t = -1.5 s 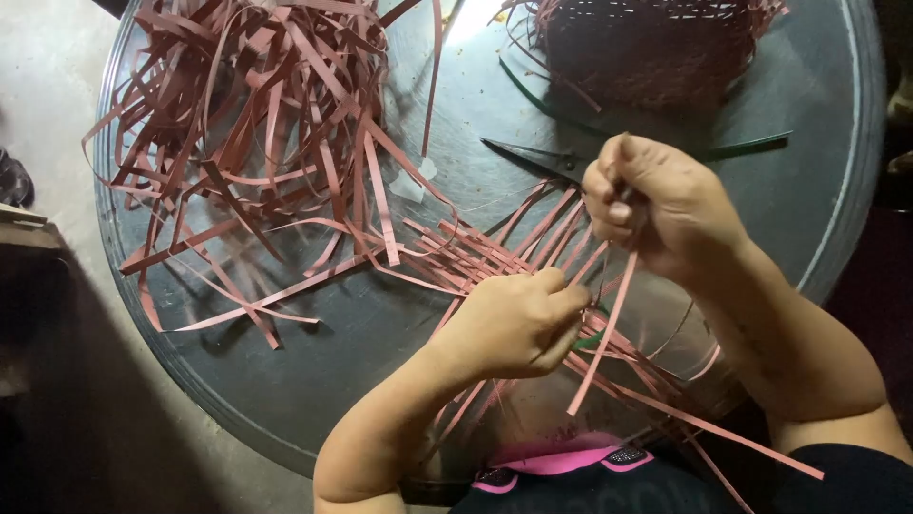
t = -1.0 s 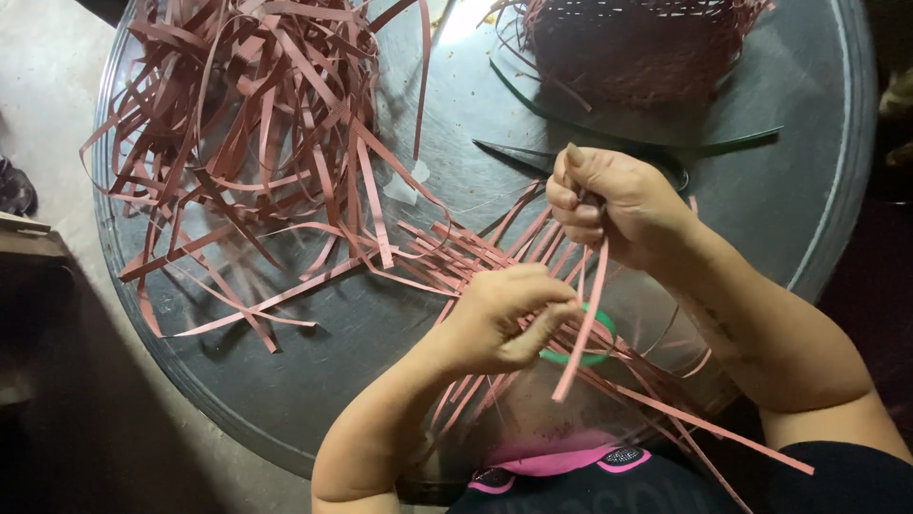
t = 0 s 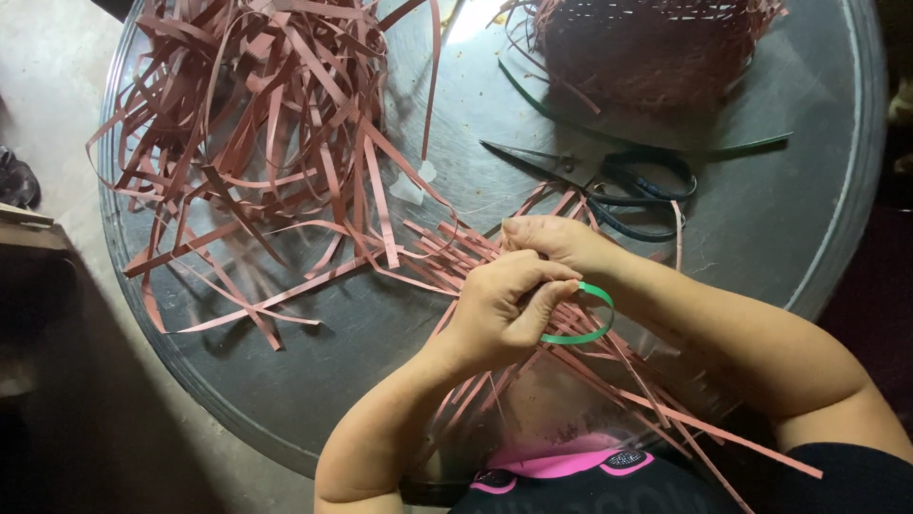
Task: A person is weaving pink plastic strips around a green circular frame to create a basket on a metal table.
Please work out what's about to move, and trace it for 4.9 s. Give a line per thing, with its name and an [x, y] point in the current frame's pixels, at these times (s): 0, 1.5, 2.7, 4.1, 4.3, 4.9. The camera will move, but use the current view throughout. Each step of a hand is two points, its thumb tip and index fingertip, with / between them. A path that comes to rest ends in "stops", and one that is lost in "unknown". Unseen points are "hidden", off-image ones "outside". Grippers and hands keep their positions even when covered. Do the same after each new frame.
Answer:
green plastic ring: [572, 313] [536, 243] [552, 253] [560, 301] [546, 289] [497, 255]
pink wrapping strip: [511, 243] [508, 249] [561, 270] [552, 266] [550, 220] [452, 225]
left hand: [569, 279]/[579, 274] [504, 244]/[510, 228] [531, 255]/[544, 248] [538, 328]/[549, 312] [498, 289]/[518, 281] [439, 229]/[447, 242]
right hand: [504, 228]/[505, 252] [505, 258]/[517, 297] [584, 297]/[572, 292] [551, 261]/[556, 252] [555, 204]/[560, 208] [592, 166]/[601, 118]

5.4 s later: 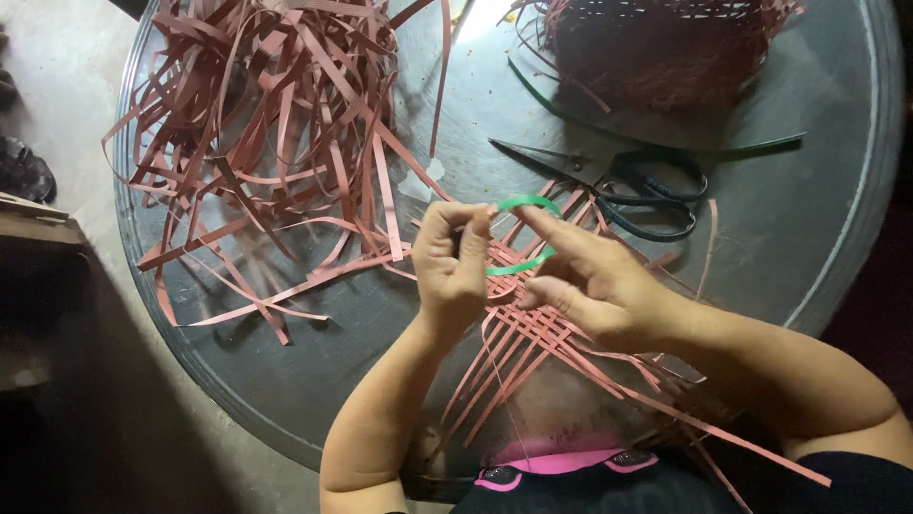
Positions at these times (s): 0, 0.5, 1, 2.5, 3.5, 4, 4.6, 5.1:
green plastic ring: [514, 236] [507, 225] [578, 295] [498, 246] [541, 235] [540, 257] [510, 263] [539, 316]
pink wrapping strip: [492, 213] [510, 265] [571, 248] [513, 167] [521, 238] [537, 245] [548, 250] [581, 269]
left hand: [481, 212]/[488, 213] [500, 217]/[500, 213] [564, 292]/[560, 293] [446, 225]/[452, 235] [514, 238]/[514, 238] [529, 232]/[529, 233] [506, 236]/[496, 247] [547, 279]/[550, 281]
right hand: [538, 284]/[516, 213] [516, 288]/[522, 285] [562, 224]/[567, 225] [588, 155]/[592, 127] [522, 255]/[503, 258] [559, 255]/[547, 259] [560, 262]/[551, 252] [569, 211]/[561, 247]

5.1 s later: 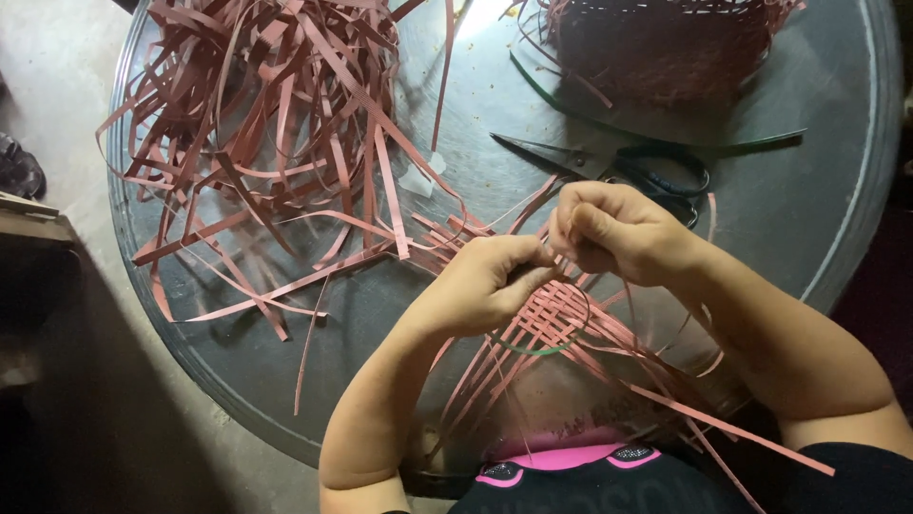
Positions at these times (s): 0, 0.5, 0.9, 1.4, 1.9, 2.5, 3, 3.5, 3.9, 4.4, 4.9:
green plastic ring: [542, 311] [551, 311] [561, 326] [565, 297] [560, 274] [651, 272] [659, 293] [655, 293] [647, 291] [641, 296] [629, 305]
pink wrapping strip: [585, 264] [600, 279] [601, 279] [548, 246] [539, 230] [614, 220] [623, 242] [621, 242] [616, 239] [606, 242] [603, 246]
left hand: [550, 274]/[553, 277] [575, 276]/[559, 279] [569, 274]/[563, 286] [539, 230]/[523, 255] [512, 217]/[507, 243] [561, 269]/[593, 276] [583, 316]/[602, 299] [586, 311]/[605, 291] [585, 306]/[601, 293] [575, 300]/[594, 296] [542, 303]/[580, 308]
right hand: [573, 206]/[564, 242] [562, 180]/[559, 220] [570, 186]/[558, 214] [556, 204]/[532, 228] [518, 234]/[515, 224] [590, 227]/[593, 230] [602, 254]/[601, 252] [597, 252]/[598, 249] [598, 248]/[598, 246] [591, 247]/[597, 253] [584, 251]/[582, 255]

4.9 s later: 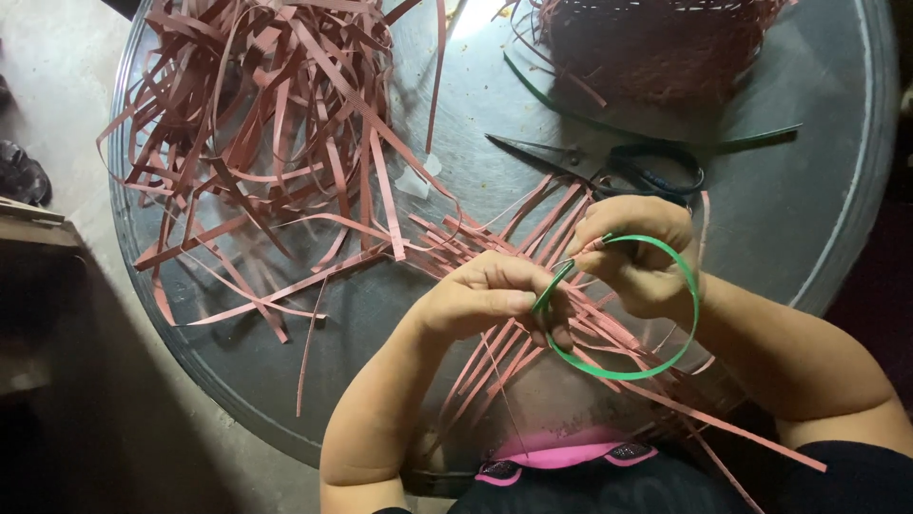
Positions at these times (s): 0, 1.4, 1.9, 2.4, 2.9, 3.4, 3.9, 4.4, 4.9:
green plastic ring: [619, 306] [612, 315] [595, 314] [579, 315] [568, 311] [550, 280] [529, 250] [522, 240] [525, 231]
pink wrapping strip: [592, 247] [584, 258] [579, 264] [569, 268] [555, 260] [537, 236] [534, 195] [509, 208] [517, 224]
left hand: [533, 305]/[571, 309] [548, 276]/[573, 296] [552, 277]/[572, 283] [539, 286]/[556, 286] [522, 260]/[540, 278] [512, 243]/[525, 229] [496, 212]/[519, 207] [496, 218]/[505, 203] [505, 224]/[510, 207]
right hand: [574, 252]/[572, 256] [562, 255]/[567, 264] [554, 255]/[563, 266] [553, 270]/[558, 263] [539, 260]/[537, 255] [526, 259]/[525, 266] [564, 176]/[549, 169] [526, 285]/[507, 211] [518, 253]/[518, 268]

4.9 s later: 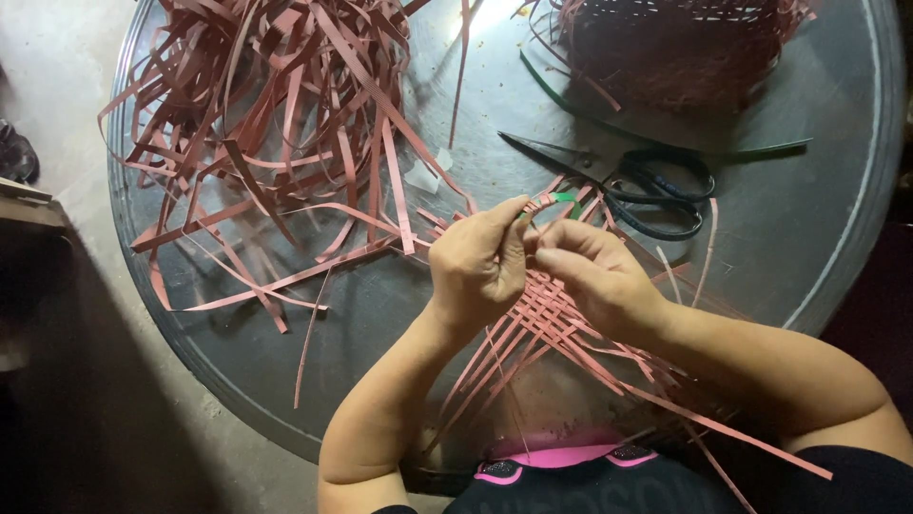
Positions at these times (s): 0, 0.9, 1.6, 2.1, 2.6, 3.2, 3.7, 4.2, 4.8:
green plastic ring: [545, 228] [569, 297] [594, 326] [582, 313] [580, 307] [544, 259] [556, 247] [566, 282] [573, 299]
pink wrapping strip: [536, 221] [591, 277] [570, 266] [566, 288] [571, 283] [538, 224] [549, 237] [568, 262] [582, 249]
left hand: [525, 220]/[530, 203] [555, 268]/[557, 272] [571, 337]/[579, 316] [551, 326]/[560, 301] [574, 300]/[567, 275] [525, 230]/[524, 233] [546, 242]/[540, 226] [559, 266]/[553, 266] [542, 296]/[559, 271]
right hand: [535, 250]/[534, 265] [607, 288]/[607, 274] [565, 234]/[570, 233] [537, 262]/[548, 258] [539, 261]/[548, 258] [579, 305]/[558, 260] [550, 277]/[553, 265] [578, 267]/[568, 273] [562, 267]/[566, 270]

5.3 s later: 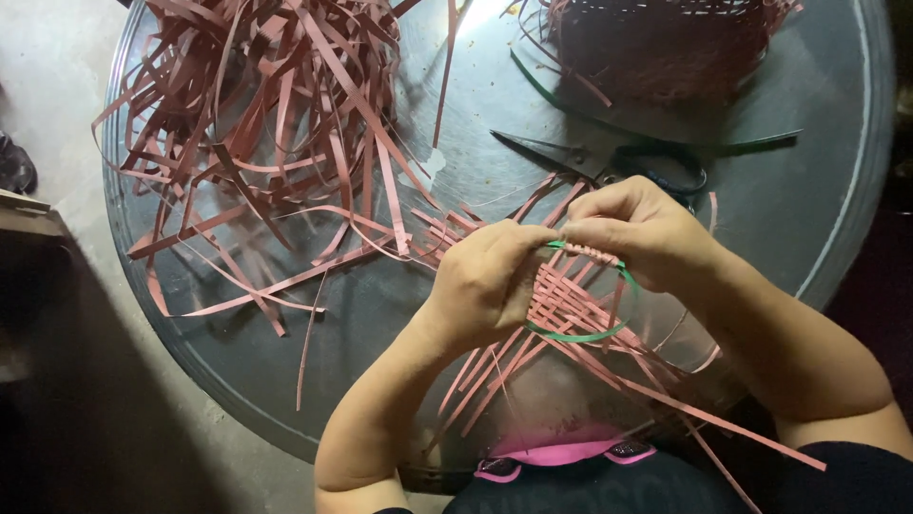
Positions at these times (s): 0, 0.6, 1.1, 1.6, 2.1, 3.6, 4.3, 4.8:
green plastic ring: [581, 291] [582, 294] [574, 275] [514, 214] [551, 233] [533, 224] [570, 281] [580, 296]
pink wrapping strip: [588, 253] [600, 275] [577, 252] [497, 176] [459, 214] [523, 228] [558, 232] [594, 214]
left hand: [535, 254]/[560, 232] [544, 278]/[574, 269] [516, 272]/[558, 248] [473, 193]/[473, 182] [517, 228]/[523, 210] [496, 217]/[508, 200] [543, 259]/[553, 257] [545, 262]/[571, 256]
right hand: [576, 232]/[575, 247] [565, 252]/[560, 277] [560, 231]/[543, 247] [573, 270]/[577, 254] [539, 272]/[522, 190] [518, 250]/[520, 236] [561, 218]/[552, 228] [570, 203]/[559, 222]

